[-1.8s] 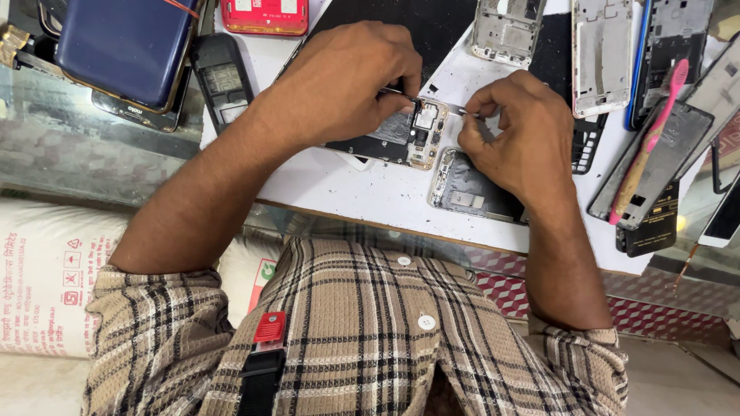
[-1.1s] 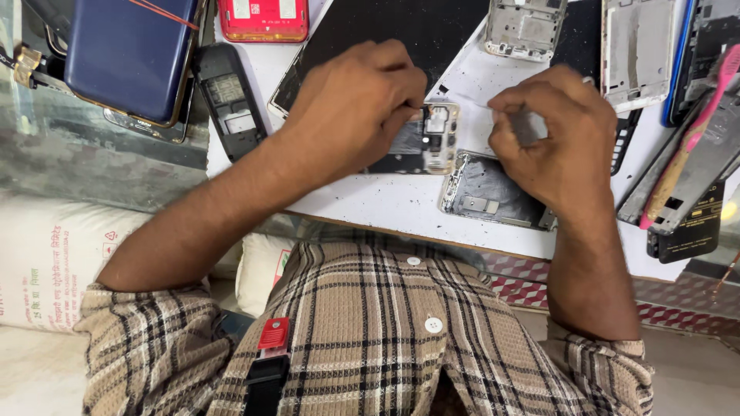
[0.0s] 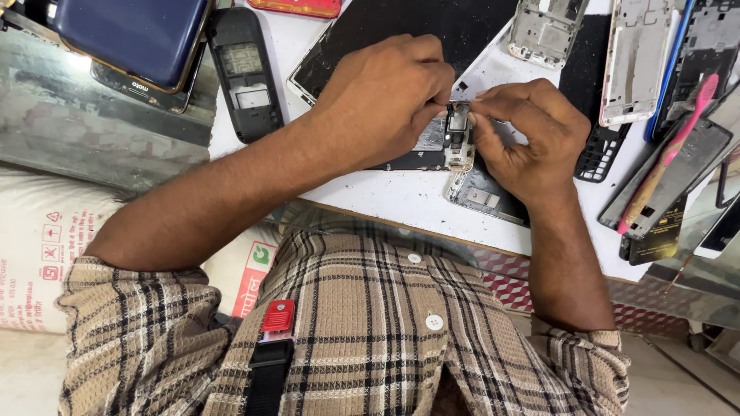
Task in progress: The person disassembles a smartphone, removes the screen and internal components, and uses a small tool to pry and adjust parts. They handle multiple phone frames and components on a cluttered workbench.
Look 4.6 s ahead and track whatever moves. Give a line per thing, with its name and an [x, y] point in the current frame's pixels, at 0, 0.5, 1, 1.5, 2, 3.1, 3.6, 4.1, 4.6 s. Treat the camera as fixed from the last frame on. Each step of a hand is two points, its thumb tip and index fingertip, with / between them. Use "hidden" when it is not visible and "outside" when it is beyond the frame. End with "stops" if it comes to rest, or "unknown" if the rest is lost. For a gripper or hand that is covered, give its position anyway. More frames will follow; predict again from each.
small metal scalpel blade: hidden hidden hidden hidden hidden hidden [513, 105] [498, 117] [473, 114]
left hand: [437, 110]/[432, 100] [437, 111]/[433, 101] [443, 105]/[439, 94] [428, 106]/[440, 91] [425, 98]/[447, 75] [440, 127]/[436, 112] [448, 114]/[446, 106] [455, 111]/[448, 104] [456, 110]/[449, 103]
right hand: [470, 108]/[479, 103] [470, 107]/[476, 101] [467, 104]/[472, 103] [467, 107]/[470, 98] [471, 91]/[469, 77] [495, 119]/[499, 106] [506, 109]/[506, 96] [482, 112]/[493, 109] [477, 116]/[489, 116]

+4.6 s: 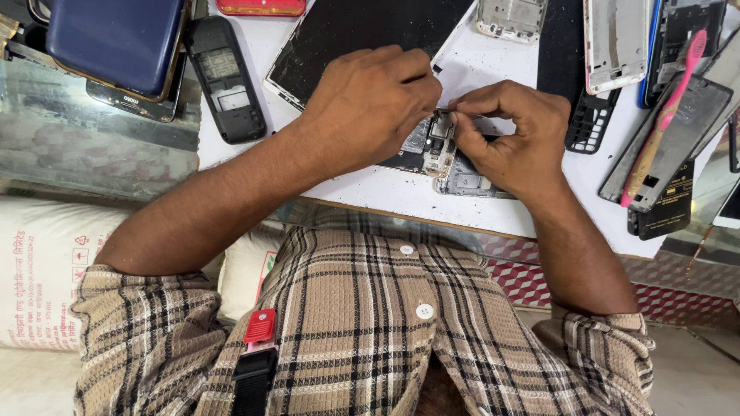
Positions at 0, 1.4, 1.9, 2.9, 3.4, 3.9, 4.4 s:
gold-edged smartphone chassis with black interior: [402, 141] [410, 145] [410, 147] [403, 172] [414, 170] [416, 140] [404, 140]
small metal scalpel blade: [451, 110] hidden [471, 103] hidden hidden hidden [469, 108]
left hand: [430, 108]/[422, 102] [431, 109]/[427, 103] [433, 111]/[427, 105] [394, 120]/[386, 128] [421, 126]/[416, 136] [429, 117]/[430, 109] [412, 115]/[419, 107]
right hand: [455, 112]/[467, 110] [455, 98]/[466, 93] [460, 104]/[474, 105] [433, 148]/[431, 124] [443, 140]/[451, 128] [470, 95]/[476, 87] [464, 113]/[468, 103]

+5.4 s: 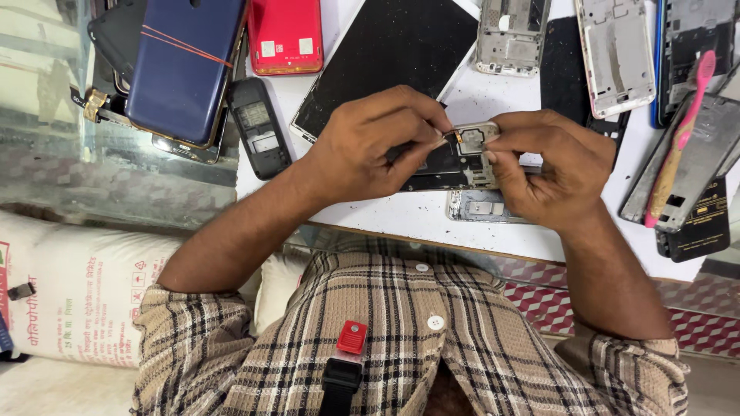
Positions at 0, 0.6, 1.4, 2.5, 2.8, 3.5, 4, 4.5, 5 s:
gold-edged smartphone chassis with black interior: [434, 162] [427, 162] [415, 161] [401, 168] [387, 174] [401, 186] [415, 194] stops
left hand: [437, 143]/[424, 143] [427, 144]/[417, 139] [427, 134]/[415, 129] [419, 136]/[413, 128] [410, 137]/[406, 129] [421, 149]/[436, 114] [417, 159]/[448, 91] [415, 159]/[448, 78] [421, 159]/[445, 78]
right hand: [490, 144]/[500, 138] [487, 131]/[497, 128] [472, 120]/[470, 115] [466, 118]/[467, 118] [440, 122]/[442, 124] [436, 158]/[434, 147] [445, 158]/[440, 147] [453, 150]/[446, 141] [457, 144]/[443, 142]

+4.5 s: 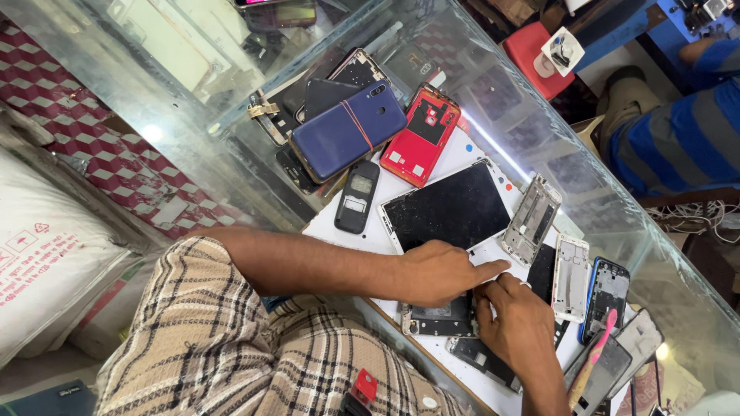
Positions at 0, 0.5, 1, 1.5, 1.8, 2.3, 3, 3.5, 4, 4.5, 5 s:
gold-edged smartphone chassis with black interior: [442, 314] [441, 313] [437, 315] [437, 316] [436, 316] [441, 314] [437, 307] [457, 305] [456, 303] [460, 297] [466, 295]
left hand: [453, 290]/[507, 259] [457, 293]/[504, 257] [456, 291]/[509, 257] [457, 297]/[511, 249] [454, 297]/[516, 257] [465, 294]/[523, 265] [463, 288]/[501, 275] [489, 289]/[516, 269] [494, 286]/[511, 272] [499, 283]/[510, 274] [502, 285]/[512, 274]
right hand: [482, 301]/[481, 292] [485, 299]/[478, 291] [477, 297]/[474, 292] [476, 296]/[471, 292] [477, 300]/[471, 294] [481, 301]/[482, 290] [483, 293]/[485, 285] [512, 287]/[517, 284] stops

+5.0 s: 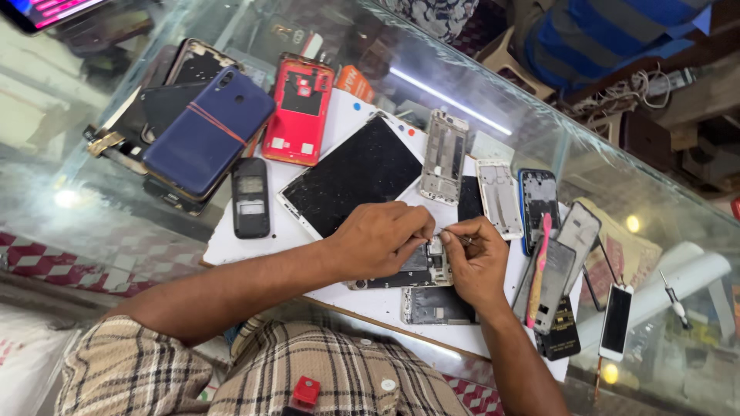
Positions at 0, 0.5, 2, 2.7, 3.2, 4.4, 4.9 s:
gold-edged smartphone chassis with black interior: [402, 266] [411, 275] [406, 232] [417, 236] [413, 265] [426, 255] [424, 254]
left hand: [422, 243]/[424, 231] [422, 265]/[433, 218] [383, 171]/[431, 180] [408, 187]/[430, 173] [417, 201]/[442, 209] [429, 231]/[446, 202] [427, 214]/[445, 198]
right hand: [445, 235]/[452, 233] [450, 245]/[457, 242] [415, 236]/[424, 224] [426, 226]/[431, 219] [432, 229]/[435, 225] [426, 250]/[431, 254] [419, 253]/[425, 259]

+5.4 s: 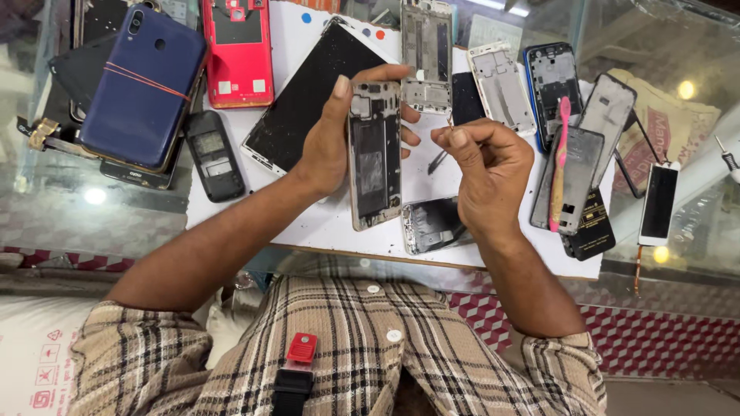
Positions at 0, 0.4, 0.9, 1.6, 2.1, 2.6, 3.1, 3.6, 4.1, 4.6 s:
gold-edged smartphone chassis with black interior: [375, 154] [373, 147] [381, 149] [353, 142] [339, 136] [327, 130] [316, 125] stops
tiny orange flex cable: [449, 120] [443, 127] [449, 131] [455, 128] [443, 137] [425, 135] [413, 145] [404, 151] [409, 145] [409, 147]
left hand: [335, 79]/[404, 71] [332, 70]/[405, 69] [331, 71]/[414, 84] [350, 90]/[403, 91] unknown
right hand: [457, 135]/[453, 141] [448, 139]/[448, 142] [451, 140]/[454, 144] [460, 136]/[465, 140] [458, 136]/[457, 132] [437, 132]/[439, 133] [421, 141]/[422, 138] [420, 153]/[423, 144] [460, 159]/[456, 148] [449, 173]/[442, 161]

